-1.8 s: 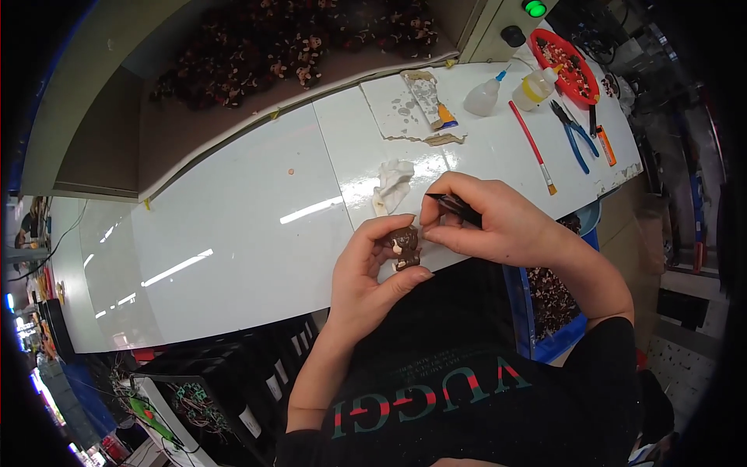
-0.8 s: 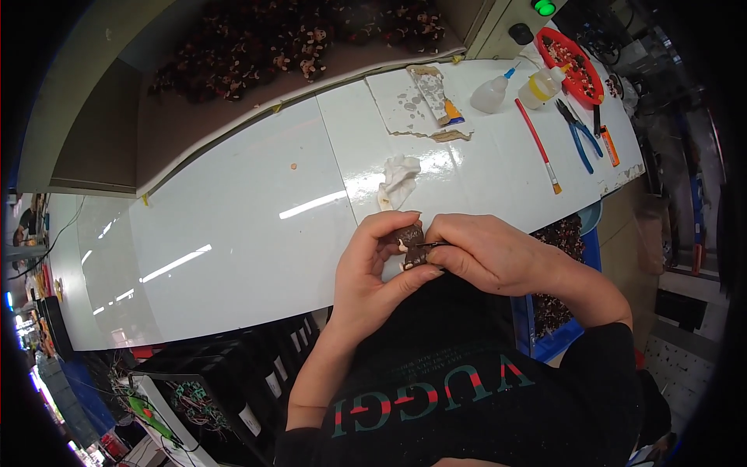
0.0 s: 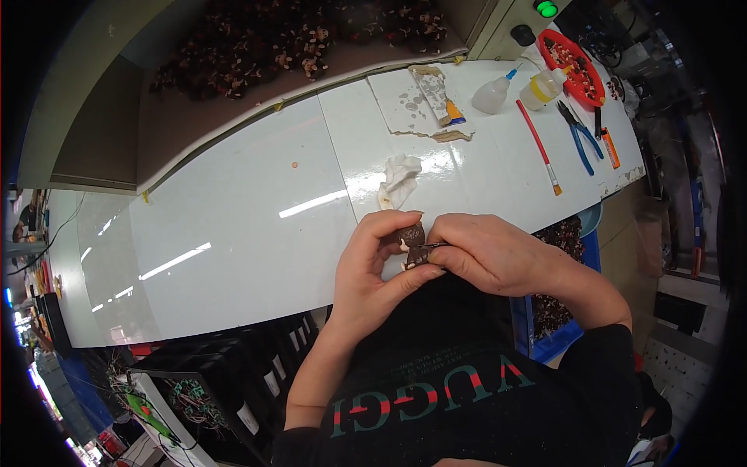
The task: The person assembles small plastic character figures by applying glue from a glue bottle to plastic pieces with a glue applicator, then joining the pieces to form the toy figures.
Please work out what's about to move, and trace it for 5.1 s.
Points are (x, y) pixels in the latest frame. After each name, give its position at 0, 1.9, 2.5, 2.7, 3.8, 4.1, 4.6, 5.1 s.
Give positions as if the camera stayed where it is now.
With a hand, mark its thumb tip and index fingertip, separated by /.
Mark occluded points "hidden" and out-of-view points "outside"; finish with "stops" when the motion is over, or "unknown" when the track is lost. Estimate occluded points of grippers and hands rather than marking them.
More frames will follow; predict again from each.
black utility knife: (441, 245) (464, 198) stops
red-handled paintbrush: (540, 146) (559, 175) (519, 209) (502, 228) (523, 233) (519, 233) (508, 243) (532, 210)
left hand: (435, 274)/(413, 216) (435, 270)/(416, 217) (438, 280)/(413, 226) stops
right hand: (434, 257)/(442, 254) (548, 179)/(548, 162) (489, 231)/(491, 214) (471, 249)/(470, 235) (472, 250)/(476, 246) (455, 259)/(458, 248) (464, 262)/(462, 254) (483, 244)/(480, 237)

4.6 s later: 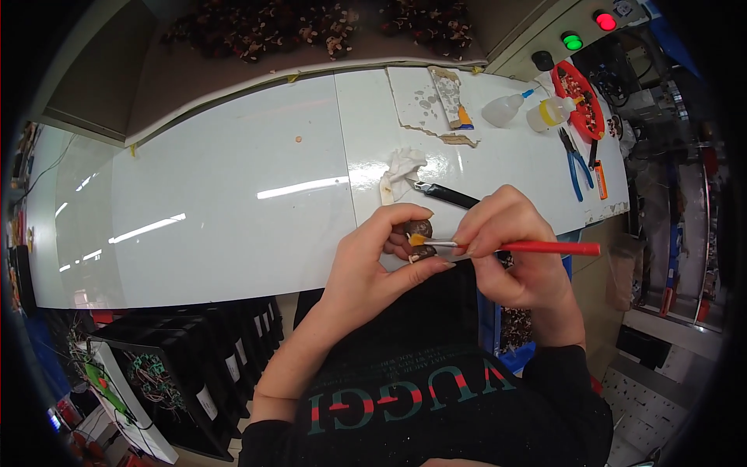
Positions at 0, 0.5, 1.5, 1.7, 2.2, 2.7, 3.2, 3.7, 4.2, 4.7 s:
small brown-haired toy figure: (419, 241) (420, 238) (424, 239) (432, 244) (445, 238) (456, 229) (439, 228) (402, 217) stops
red-handled paintbrush: (508, 245) (530, 219) (512, 181) stops
clear glue bottle with blue nozzle: (503, 110) (503, 110) (503, 110) (503, 110) (503, 110) (503, 110) (503, 110) (521, 125) (501, 225) (489, 228)
left hand: (445, 267)/(425, 215) (445, 268)/(428, 215) (451, 266)/(426, 215) (460, 268)/(431, 221) (470, 259)/(443, 217) (477, 246)/(454, 213) (456, 237)/(450, 208) (418, 237)/(407, 195) (413, 240)/(405, 201) unknown
right hand: (482, 252)/(488, 241) (497, 238)/(500, 230) (525, 195)/(523, 171) (460, 260)/(466, 225) (440, 260)/(463, 229) (455, 248)/(477, 220) (536, 187)/(561, 158) (499, 134)/(507, 115) (472, 251)/(480, 211) (465, 254)/(474, 216)

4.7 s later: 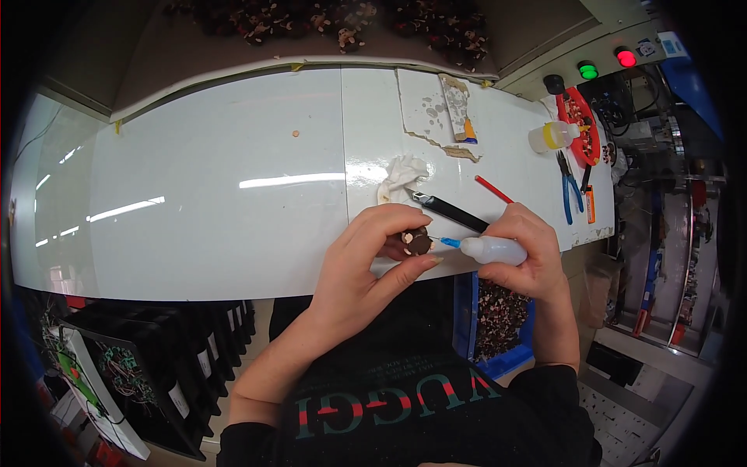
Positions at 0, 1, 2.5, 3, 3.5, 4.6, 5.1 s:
small brown-haired toy figure: (415, 240) (419, 240) (420, 241) (429, 236) (460, 242) (460, 232) (458, 231)
clear glue bottle with blue nozzle: (491, 249) (510, 241) (505, 237) (522, 152) (506, 167) stops
right hand: (472, 277)/(485, 240) (485, 274)/(497, 235) (489, 265)/(498, 236) (526, 170)/(543, 142) (461, 259)/(485, 226) (461, 238)/(482, 214) (456, 239)/(482, 216)

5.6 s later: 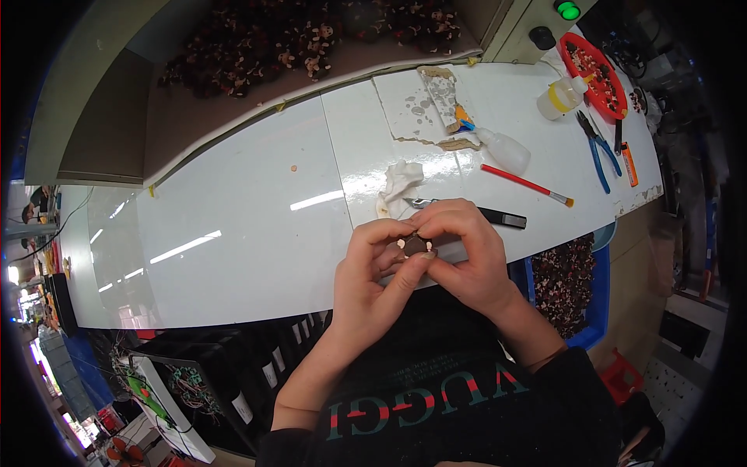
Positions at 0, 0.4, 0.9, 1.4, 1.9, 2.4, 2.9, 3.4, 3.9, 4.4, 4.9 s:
small brown-haired toy figure: (414, 244) (414, 249) (424, 247) (433, 244) (434, 251) (432, 243) (466, 249) (505, 247) (520, 245) (474, 270) (427, 294)
clear glue bottle with blue nozzle: (505, 151) (505, 151) (505, 151) (505, 151) (505, 151) (505, 151) (505, 151) (518, 140) (530, 125) (540, 111) (540, 111)
crumpled white tissue: (399, 187) (399, 187) (399, 187) (372, 189) (410, 235) (340, 181) hidden hidden hidden (307, 186) (307, 186)
left hand: (421, 260)/(404, 224) (420, 261)/(407, 230) (392, 250)/(386, 218) (365, 204)/(362, 184) (384, 276)/(415, 244) (320, 219)/(348, 190) (512, 125)/(549, 95) (550, 135)/(569, 130) (603, 101)/(611, 94) (678, 327)/(696, 295) unknown
right hand: (419, 252)/(426, 229) (417, 256)/(425, 231) (420, 258)/(437, 234) (429, 250)/(444, 230) (433, 255)/(442, 233) (427, 253)/(446, 230) (466, 255)/(487, 231) (497, 253)/(524, 229) (515, 254)/(534, 229) (496, 265)/(519, 241) (411, 307)/(434, 289)

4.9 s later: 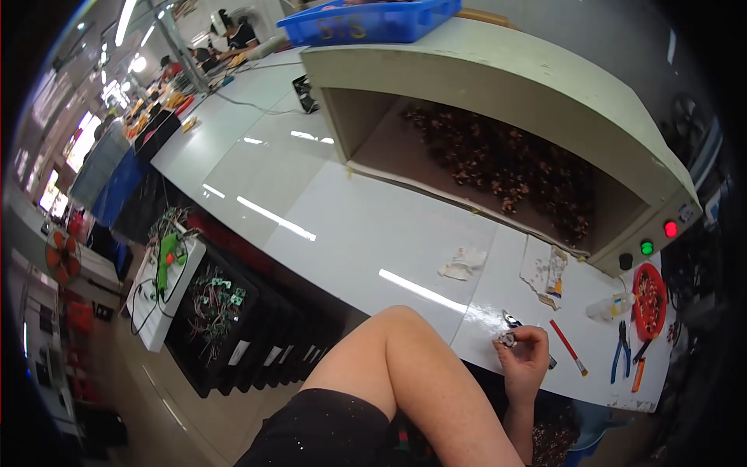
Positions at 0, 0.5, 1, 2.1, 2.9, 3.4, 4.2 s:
small brown-haired toy figure: (508, 340) (494, 343) (490, 337) (496, 330) (495, 334) (497, 335) (481, 323)
right hand: (495, 343)/(513, 338) (482, 350)/(501, 340) (474, 343)/(497, 332) (493, 337)/(507, 325) (489, 340)/(506, 328) (490, 343)/(511, 324) (481, 337)/(495, 323)

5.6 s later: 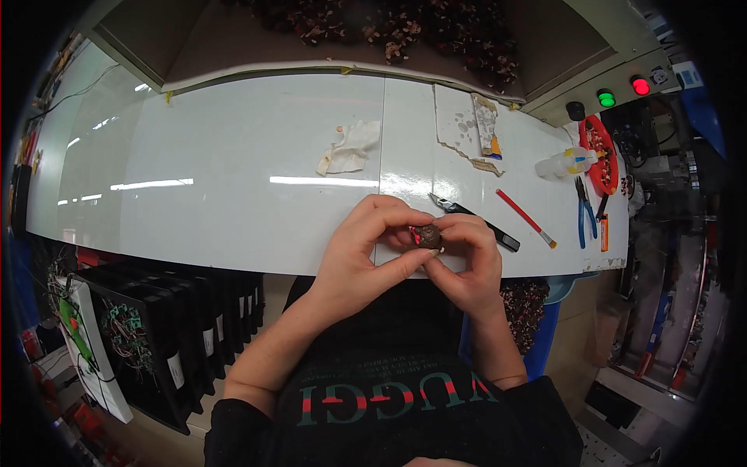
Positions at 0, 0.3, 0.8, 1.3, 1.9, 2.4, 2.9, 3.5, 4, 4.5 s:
small brown-haired toy figure: (426, 237) (432, 238) (429, 250) (444, 267) (511, 284) hidden hidden hidden hidden hidden
small brown-haired toy figure: hidden hidden hidden hidden hidden hidden hidden outside (386, 227) (440, 231)
left hand: (421, 256)/(424, 220) (417, 254)/(431, 219) (414, 254)/(430, 220) (413, 250)/(433, 229) (469, 286)/(482, 260) outside unknown
right hand: (423, 255)/(447, 233) (426, 252)/(450, 230) (433, 265)/(439, 224) (456, 275)/(445, 240) (528, 285)/(507, 257) (556, 326)/(560, 322) (462, 8)/(455, 4) outside (401, 246)/(421, 227) (430, 255)/(458, 235)

